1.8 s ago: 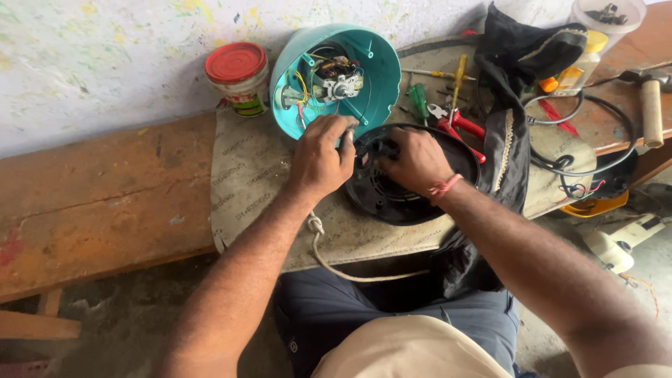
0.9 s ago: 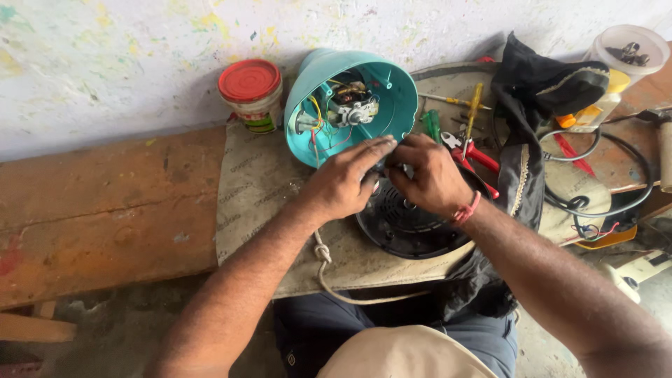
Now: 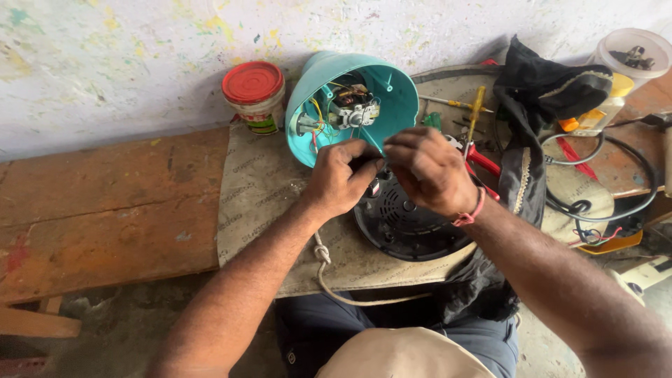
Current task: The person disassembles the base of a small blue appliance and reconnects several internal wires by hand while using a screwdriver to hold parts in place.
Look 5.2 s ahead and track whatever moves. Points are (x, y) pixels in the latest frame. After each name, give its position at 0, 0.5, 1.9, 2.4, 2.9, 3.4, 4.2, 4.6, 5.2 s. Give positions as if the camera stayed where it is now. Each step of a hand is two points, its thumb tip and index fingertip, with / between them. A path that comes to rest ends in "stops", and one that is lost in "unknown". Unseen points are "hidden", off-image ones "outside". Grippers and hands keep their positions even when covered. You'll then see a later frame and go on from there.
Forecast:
left hand: (380, 162)/(379, 160) (382, 163)/(379, 158) (373, 156)/(371, 156) (370, 160)/(369, 157) (373, 163)/(370, 162) (370, 162)/(369, 159) (361, 176)/(359, 172) (359, 181)/(356, 178) (363, 178)/(358, 175)
right hand: (394, 164)/(390, 148) (400, 151)/(402, 146) (400, 130)/(406, 121) (399, 157)/(389, 148) (399, 140)/(404, 128) (399, 156)/(392, 146) (390, 171)/(389, 153) (391, 199)/(383, 159) (391, 198)/(384, 158)

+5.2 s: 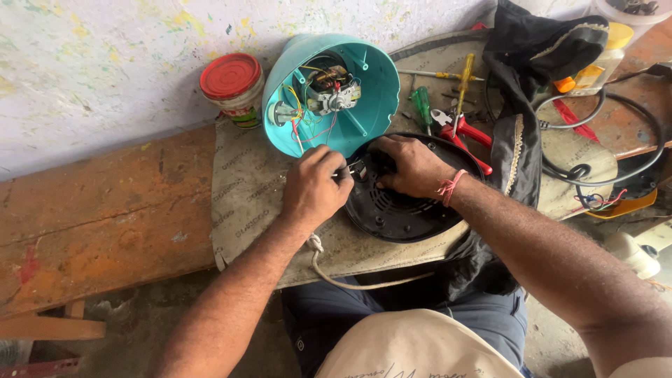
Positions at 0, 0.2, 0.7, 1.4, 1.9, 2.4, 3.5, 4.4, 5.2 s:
left hand: (347, 168)/(340, 166) (349, 161)/(344, 157) (350, 155)/(354, 144) (357, 149)/(357, 142) (357, 156)/(354, 150) (356, 157)/(356, 148) (352, 154)/(351, 152) (350, 155)/(353, 142) (354, 164)/(353, 158)
right hand: (379, 186)/(369, 146) (385, 165)/(379, 121) (381, 156)/(367, 138) (386, 154)/(394, 120) (374, 146)/(379, 148) (385, 152)/(373, 137) (383, 148)/(382, 141) (369, 172)/(350, 156) (369, 142)/(378, 132)

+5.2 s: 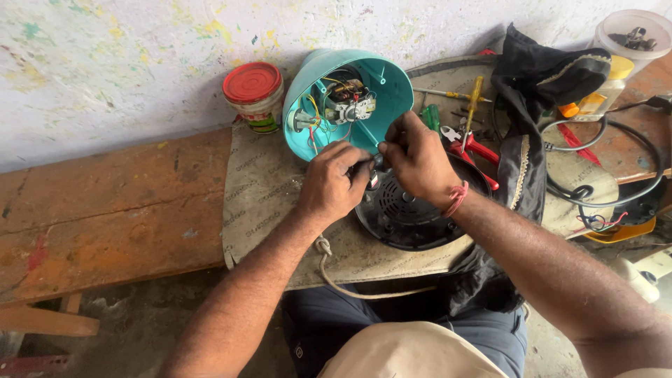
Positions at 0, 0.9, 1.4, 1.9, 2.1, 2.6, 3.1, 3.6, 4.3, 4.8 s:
left hand: (368, 165)/(367, 160) (358, 178)/(356, 175) (358, 180)/(354, 179) (361, 181)/(356, 179) (362, 180)/(357, 178) (361, 179)/(356, 177) (360, 176)/(356, 174) (369, 180)/(361, 172) (357, 171)/(359, 155) (365, 167)/(360, 160)
right hand: (382, 147)/(392, 137) (388, 183)/(388, 148) (387, 185)/(388, 152) (385, 184)/(389, 152) (384, 185)/(389, 153) (384, 184)/(387, 153) (383, 184)/(387, 153) (388, 171)/(373, 151) (386, 172)/(374, 162) (381, 175)/(373, 165)

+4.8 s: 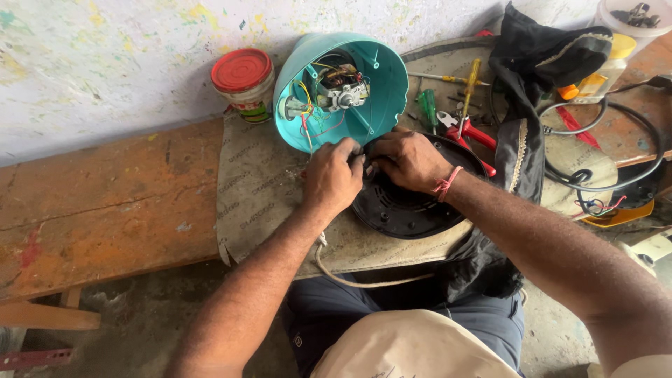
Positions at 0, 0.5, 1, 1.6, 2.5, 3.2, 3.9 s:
thin dark wire: hidden hidden (366, 136) (369, 117) (373, 120) stops
left hand: (362, 158)/(357, 151) (366, 147)/(364, 143) (368, 173)/(363, 158) (370, 166)/(364, 161) (371, 155)/(369, 153) (361, 151)/(368, 147) (375, 163)/(364, 156)
right hand: (379, 167)/(370, 156) (379, 165)/(376, 156) (377, 170)/(378, 155) (377, 168)/(373, 157) (377, 150)/(376, 144) stops

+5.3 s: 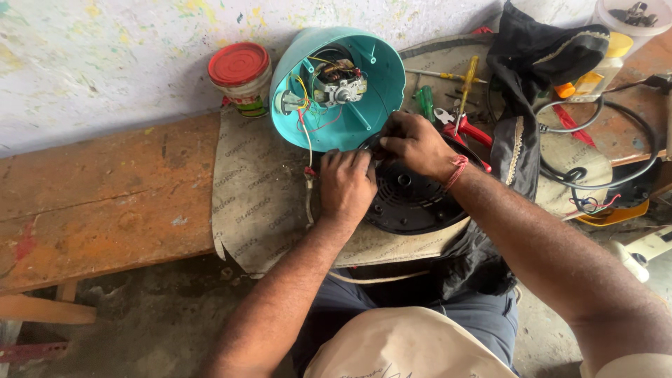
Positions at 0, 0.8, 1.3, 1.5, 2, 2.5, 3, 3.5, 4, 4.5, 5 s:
left hand: (369, 162)/(366, 156) (368, 162)/(368, 151) (368, 165)/(371, 150) (367, 162)/(369, 151) (370, 155)/(366, 147) (371, 156)/(367, 146) (372, 144)/(370, 137) (367, 140)/(365, 132) (370, 137)/(364, 133) (381, 160)/(367, 150) (374, 150)/(367, 144)
right hand: (383, 143)/(383, 139) (384, 141)/(384, 138) (384, 140)/(384, 138) (383, 141)/(385, 139) (383, 142)/(369, 129) (377, 143)/(371, 130) (379, 143)/(385, 124) (381, 144)/(388, 123) (373, 143)/(385, 132) (384, 122)/(384, 113) (379, 131)/(379, 129)

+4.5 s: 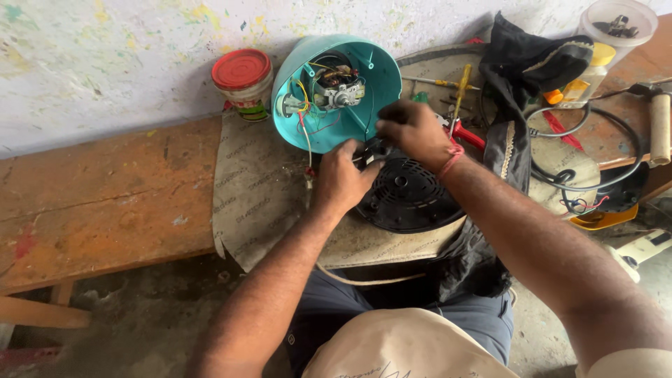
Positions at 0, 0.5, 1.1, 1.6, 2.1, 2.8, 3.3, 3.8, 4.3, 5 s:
black round vented base plate: (407, 182) (407, 182) (407, 182) (407, 182) (407, 182) (407, 182) (407, 182) (407, 182) (407, 180) (363, 183)
thin dark wire: (369, 121) (369, 117) hidden hidden (367, 114) (367, 114) (362, 116) (361, 115) (347, 120) (347, 120)
left hand: (379, 160)/(365, 151) (372, 150)/(365, 145) (362, 141)/(371, 142) (372, 157)/(359, 124) (374, 157)/(348, 115) (372, 143)/(366, 127) (367, 139)/(363, 136) (366, 134)/(363, 130) (359, 199)/(340, 189) (314, 176)/(318, 166)
right hand: (382, 124)/(381, 115) (377, 132)/(377, 130) (373, 138)/(372, 136) (387, 142)/(371, 118) (378, 147)/(371, 132) (377, 146)/(377, 128) (382, 149)/(383, 124) (374, 149)/(376, 135) (412, 241)/(419, 234) (368, 149)/(351, 126)

